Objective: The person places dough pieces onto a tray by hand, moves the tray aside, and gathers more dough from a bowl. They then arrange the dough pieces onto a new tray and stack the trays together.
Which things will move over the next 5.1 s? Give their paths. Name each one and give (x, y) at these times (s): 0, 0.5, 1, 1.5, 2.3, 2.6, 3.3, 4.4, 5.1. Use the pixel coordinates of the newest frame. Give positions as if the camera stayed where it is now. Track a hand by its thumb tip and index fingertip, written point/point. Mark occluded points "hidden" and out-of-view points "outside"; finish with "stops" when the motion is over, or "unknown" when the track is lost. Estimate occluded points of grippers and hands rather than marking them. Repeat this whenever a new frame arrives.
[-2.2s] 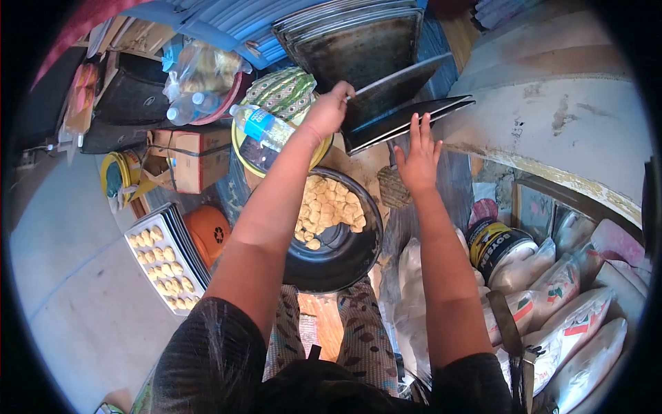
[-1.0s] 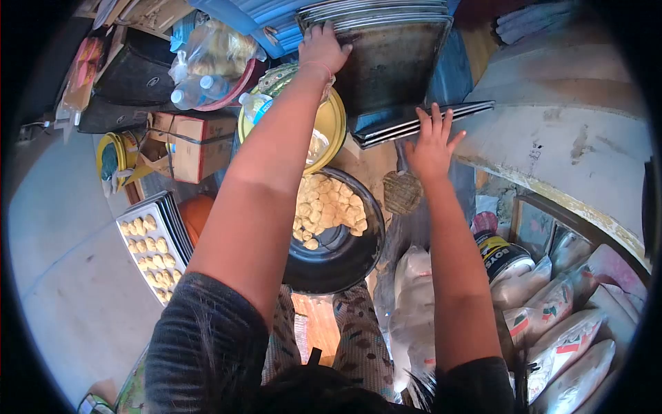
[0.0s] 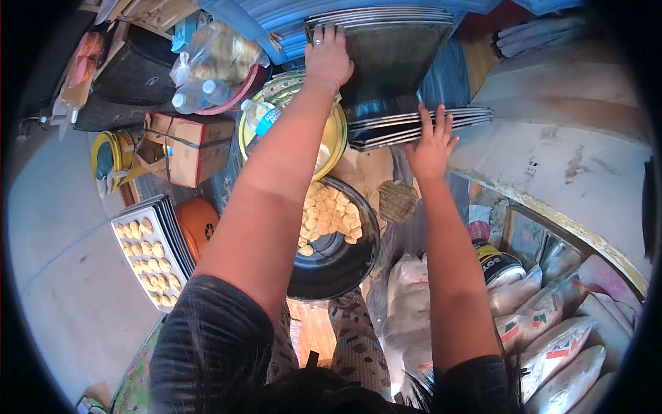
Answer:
stack of metal baking trays: (418, 130) (419, 132) (412, 120) (404, 105) (387, 117) stops
dark baking tray: (388, 57) (410, 75) (436, 78) (597, 155) outside outside (111, 409) (119, 269) (111, 274)
silver baking tray: hidden (410, 73) (436, 76) (602, 143) outside outside (110, 409) (119, 269) (118, 273)
left hand: (353, 52)/(341, 23) (362, 65)/(364, 53) (401, 63)/(395, 57) (296, 114)/(201, 118) outside outside outside/(100, 413) (114, 281)/(110, 278) (111, 277)/(110, 275)

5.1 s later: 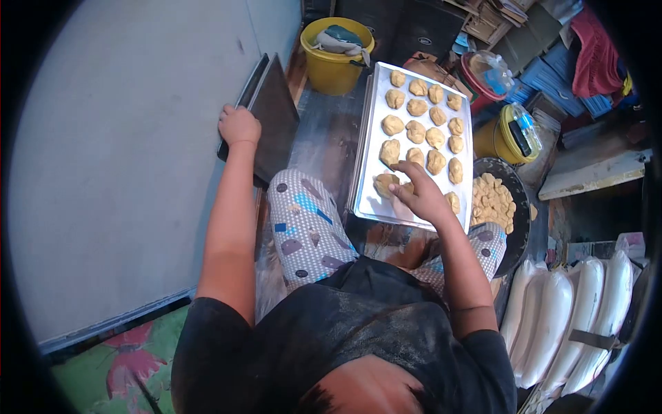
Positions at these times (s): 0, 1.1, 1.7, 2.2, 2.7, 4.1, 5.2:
dark baking tray: (253, 109) hidden (273, 150) (266, 129) (261, 126) (253, 147) (253, 147)
silver baking tray: (271, 119) (267, 96) (382, 79) (463, 108) (457, 145) (436, 159) (446, 161)
left hand: (247, 113)/(242, 112) (270, 158)/(267, 148) (263, 108)/(254, 94) (234, 126)/(230, 126) (262, 132)/(242, 117) (351, 124)/(353, 121) (350, 135)/(354, 136)
right hand: (392, 184)/(396, 165) (342, 109)/(322, 109) (484, 76)/(467, 68) (523, 146)/(505, 135) (509, 183)/(493, 171) (477, 172)/(474, 172) (483, 176)/(475, 177)

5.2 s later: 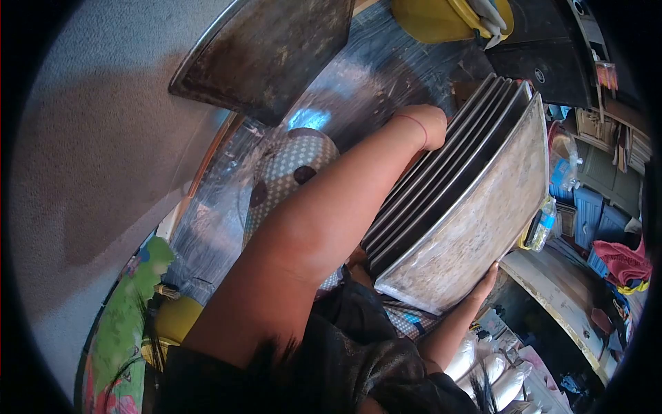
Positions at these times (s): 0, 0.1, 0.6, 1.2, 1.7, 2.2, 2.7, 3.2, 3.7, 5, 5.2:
silver baking tray: (476, 212) (475, 213) (479, 216) (482, 217) (478, 214) (476, 213) (471, 206) (474, 197) (474, 212) (510, 187) (510, 187)
heap of dough pieces: hidden hidden hidden hidden hidden hidden hidden hidden (504, 284) (458, 239) (455, 249)
left hand: (430, 137)/(428, 135) (430, 137)/(428, 135) (435, 136)/(437, 136) (437, 141)/(437, 137) (446, 143)/(444, 139) (454, 158)/(455, 149) (468, 151)/(466, 145) (472, 149)/(471, 142) (472, 147)/(467, 144) (497, 257)/(499, 245) (472, 234)/(474, 221)
right hand: (495, 262)/(487, 250) (495, 262)/(488, 251) (496, 262)/(488, 250) (496, 261)/(487, 249) (496, 261)/(487, 250) (496, 261)/(488, 251) (496, 260)/(488, 249) (492, 259)/(490, 250) (500, 254)/(506, 241) (453, 236)/(464, 237) (452, 254)/(457, 248)

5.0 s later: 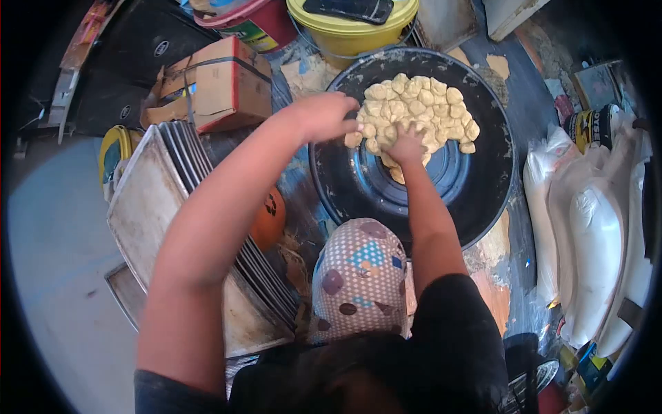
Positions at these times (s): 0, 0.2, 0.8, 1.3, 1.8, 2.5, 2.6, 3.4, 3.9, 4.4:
heap of dough pieces: (391, 140) (392, 159) (382, 166) (387, 188) (376, 170) (174, 291) (175, 289) (180, 286) stops
dough piece: hidden hidden hidden hidden hidden hidden hidden hidden (157, 235) (136, 193)
left hand: (361, 125)/(353, 105) (374, 122)/(362, 109) (359, 133)/(347, 132) (388, 175)/(369, 149) (388, 167)/(374, 140) (151, 283)/(146, 264) (143, 283)/(145, 266) (124, 239)/(116, 232) (118, 220)/(113, 212) (131, 214)/(124, 202)
right hand: (381, 148)/(399, 122) (396, 170)/(401, 148) (375, 134)/(396, 115) (393, 191)/(414, 190) (366, 170)/(385, 141) (162, 312)/(138, 254) (160, 306)/(147, 255) (117, 207)/(118, 193) (150, 246)/(148, 229) (161, 265)/(158, 249)

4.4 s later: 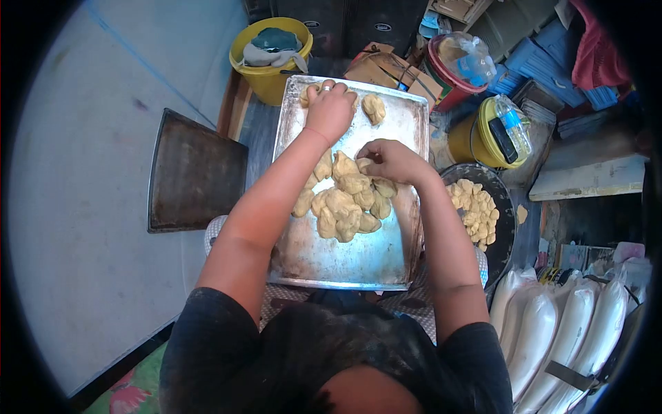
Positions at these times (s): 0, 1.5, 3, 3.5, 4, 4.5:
heap of dough pieces: (345, 199) (345, 199) (336, 219) (347, 252) (353, 251) (372, 269)
dough piece: (365, 165) (405, 112) stops
dough piece: hidden hidden hidden (345, 226) (366, 183) (373, 183)
dough piece: hidden hidden hidden hidden (353, 238) (395, 184)
left hand: (355, 111)/(354, 97) (346, 143)/(347, 133) (312, 171)/(320, 151) (330, 205)/(328, 196) (352, 194)/(355, 182) (368, 195)/(369, 182)
right hand: (366, 171)/(363, 158) (370, 135)/(381, 120) (335, 186)/(348, 171) (351, 231)/(351, 215) (357, 239)/(359, 213) (392, 178)/(399, 162)

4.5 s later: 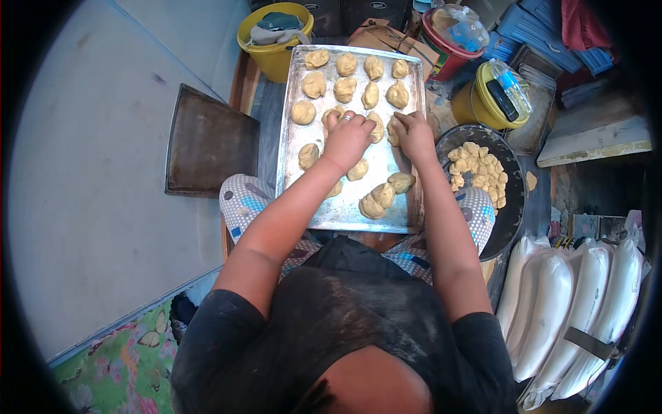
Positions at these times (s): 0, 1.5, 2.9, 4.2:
dough piece: (400, 182) (398, 166) (401, 159) (401, 159)
dough piece: (333, 187) (334, 188) (307, 195) (325, 181)
dough piece: (371, 206) (371, 206) (356, 195) hidden
left hand: (371, 139)/(370, 128) (348, 193)/(344, 175) (354, 211)/(356, 187) (360, 208)/(366, 191)
right hand: (391, 123)/(398, 110) (393, 162)/(408, 159) (388, 193)/(397, 181) (445, 195)/(457, 193)

